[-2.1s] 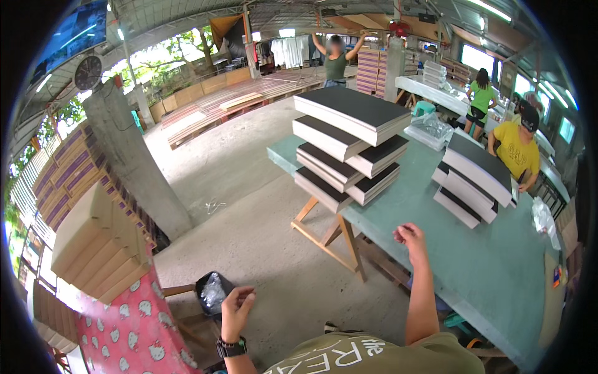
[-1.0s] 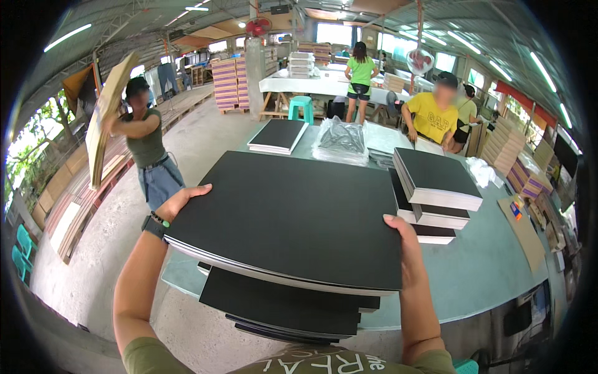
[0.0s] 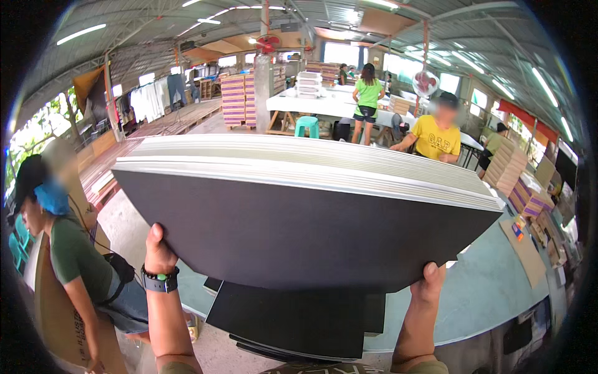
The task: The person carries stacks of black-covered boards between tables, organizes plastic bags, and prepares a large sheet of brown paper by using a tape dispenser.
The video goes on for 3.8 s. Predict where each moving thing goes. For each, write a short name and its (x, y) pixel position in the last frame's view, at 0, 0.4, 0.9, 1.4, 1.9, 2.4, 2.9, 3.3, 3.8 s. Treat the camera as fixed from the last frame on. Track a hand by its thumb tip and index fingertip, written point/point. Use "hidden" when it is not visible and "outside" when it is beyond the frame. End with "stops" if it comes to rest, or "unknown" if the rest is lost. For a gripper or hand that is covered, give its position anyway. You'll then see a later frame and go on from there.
stack of black-covered boards: (304, 220) (272, 232) hidden hidden hidden hidden hidden hidden hidden
left hand: (153, 228)/(172, 205) (148, 240)/(160, 212) unknown
right hand: (430, 267)/(427, 228) (434, 259)/(430, 229) (470, 344)/(417, 289) unknown

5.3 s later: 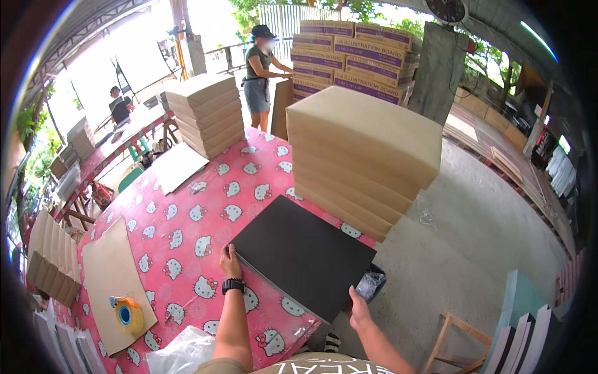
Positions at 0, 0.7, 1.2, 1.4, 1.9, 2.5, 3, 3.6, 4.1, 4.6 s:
stack of black-covered boards: (301, 255) (292, 257) (293, 258) (292, 258) (291, 258) (294, 254) (296, 257) (295, 258) (294, 256) (271, 244)
left hand: (230, 245)/(228, 244) (219, 248)/(218, 247) (216, 245)/(222, 246) (215, 243)/(224, 245) (215, 242)/(220, 241) (218, 242)/(221, 239) (218, 244)/(225, 241) (221, 244)/(223, 240) (220, 244)/(223, 242) (202, 242)/(200, 235)
right hand: (351, 287)/(344, 286) (321, 300)/(333, 291) (331, 298)/(331, 293) (327, 303)/(322, 300) (318, 312)/(319, 306) (312, 319)/(316, 309) (323, 323)/(327, 317) (323, 329)/(326, 320) (319, 331)/(324, 324) (342, 346)/(344, 326)

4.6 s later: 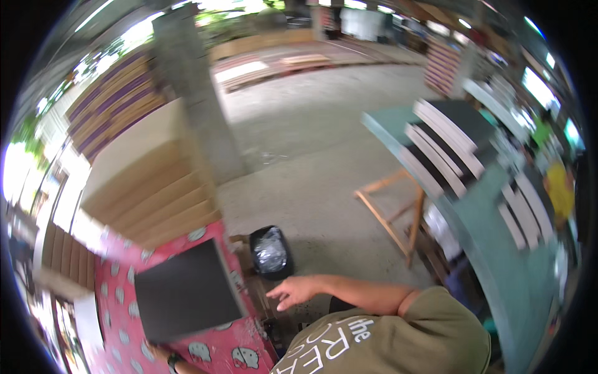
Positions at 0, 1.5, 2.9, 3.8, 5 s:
stack of black-covered boards: (189, 293) hidden (172, 276) stops
stack of black-covered boards: (453, 123) (498, 150) (127, 333) (136, 331) (483, 216)
left hand: (151, 342)/(145, 339) (442, 132)/(442, 139) (114, 308)/(124, 307) (186, 366)/(190, 356) (378, 175)/(371, 165)
right hand: (280, 309)/(268, 294) (511, 176)/(500, 179) (254, 264)/(248, 263) (198, 211)/(197, 220) (505, 180)/(500, 181)

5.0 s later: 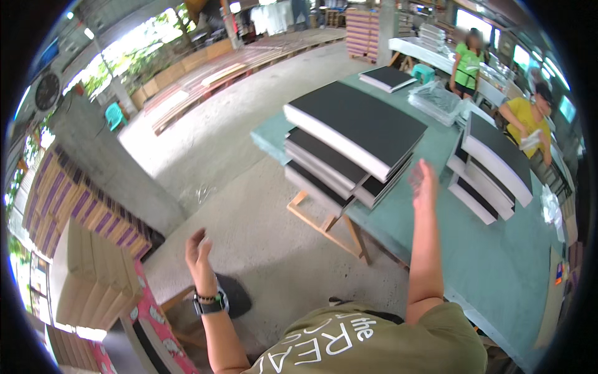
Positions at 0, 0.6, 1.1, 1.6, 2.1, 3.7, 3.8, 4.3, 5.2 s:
stack of black-covered boards: (355, 124) (360, 164) (373, 172) (369, 212) (299, 260) (353, 214) (335, 209) (285, 252) (245, 302)
thin bundle of black-covered boards: hidden hidden hidden hidden (405, 187) (405, 187) (405, 187) (405, 187) (396, 141)
left hand: (208, 243)/(203, 231) (300, 115)/(288, 112) (332, 134)/(329, 143) (282, 228)/(291, 228) (235, 313)/(240, 307) (282, 233)/(281, 223) (247, 254)/(251, 241) (235, 299)/(245, 283) (257, 278)/(265, 264)
right hand: (418, 157)/(414, 157) (421, 193)/(414, 191) (445, 197)/(436, 190) (460, 215)/(444, 189) (367, 232)/(351, 219) (451, 217)/(439, 199) (437, 216)/(422, 185) (356, 239)/(335, 201) (424, 83)/(423, 80)

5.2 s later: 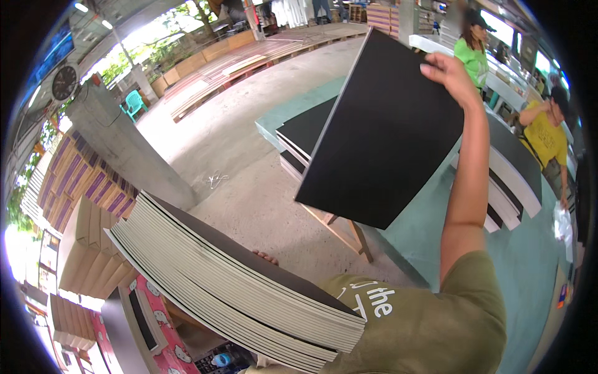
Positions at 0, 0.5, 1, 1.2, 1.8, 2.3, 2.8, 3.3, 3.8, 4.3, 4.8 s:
stack of black-covered boards: (234, 280) (230, 300) (205, 267) (163, 308) (100, 325) (127, 326) (136, 326) (126, 325) (119, 326) (124, 325) (125, 322)
thin bundle of black-covered boards: (383, 131) (347, 127) hidden hidden hidden (340, 125) stops
left hand: (243, 258)/(255, 246) (231, 282)/(242, 269) (195, 322)/(201, 309) (166, 364)/(163, 355) (74, 333)/(80, 335) (103, 335)/(107, 334) (104, 346)/(107, 345) (105, 355)/(109, 352) (106, 358)/(105, 353) (111, 363)/(113, 359) (109, 362)/(113, 357)
right hand: (418, 71)/(419, 68) (334, 136)/(336, 123) (211, 239)/(208, 208) (186, 272)/(173, 246) (111, 307)/(115, 306) (134, 324)/(149, 322) (213, 315)/(220, 302) (129, 324)/(139, 314) (127, 326)/(128, 304) (131, 333)/(136, 310) (115, 275)/(121, 272)

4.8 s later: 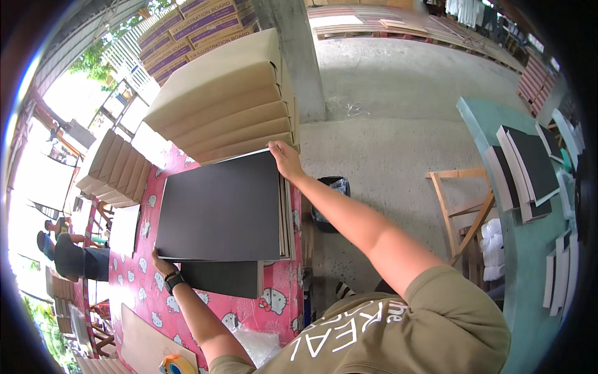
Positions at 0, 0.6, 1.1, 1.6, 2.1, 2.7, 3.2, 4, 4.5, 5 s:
stack of black-covered boards: (516, 176) (516, 176) (516, 176) (520, 164) (512, 166) (547, 244) (537, 297) (537, 299) (537, 301) (548, 311)
left hand: (150, 248)/(158, 242) (162, 238)/(156, 232) (484, 170)/(478, 160) (511, 161)/(507, 161) (513, 159)/(509, 161) (548, 223)/(544, 214) (540, 263)/(544, 249) (537, 265)/(538, 253) (543, 258)/(548, 239) (562, 292)/(565, 279)
right hand: (268, 145)/(270, 146) (364, 183)/(357, 181) (534, 227)/(531, 224) (551, 179)/(550, 179) (542, 157)/(537, 167) (563, 278)/(561, 274) (533, 342)/(537, 338) (537, 343)/(541, 340) (533, 346)/(539, 340) unknown

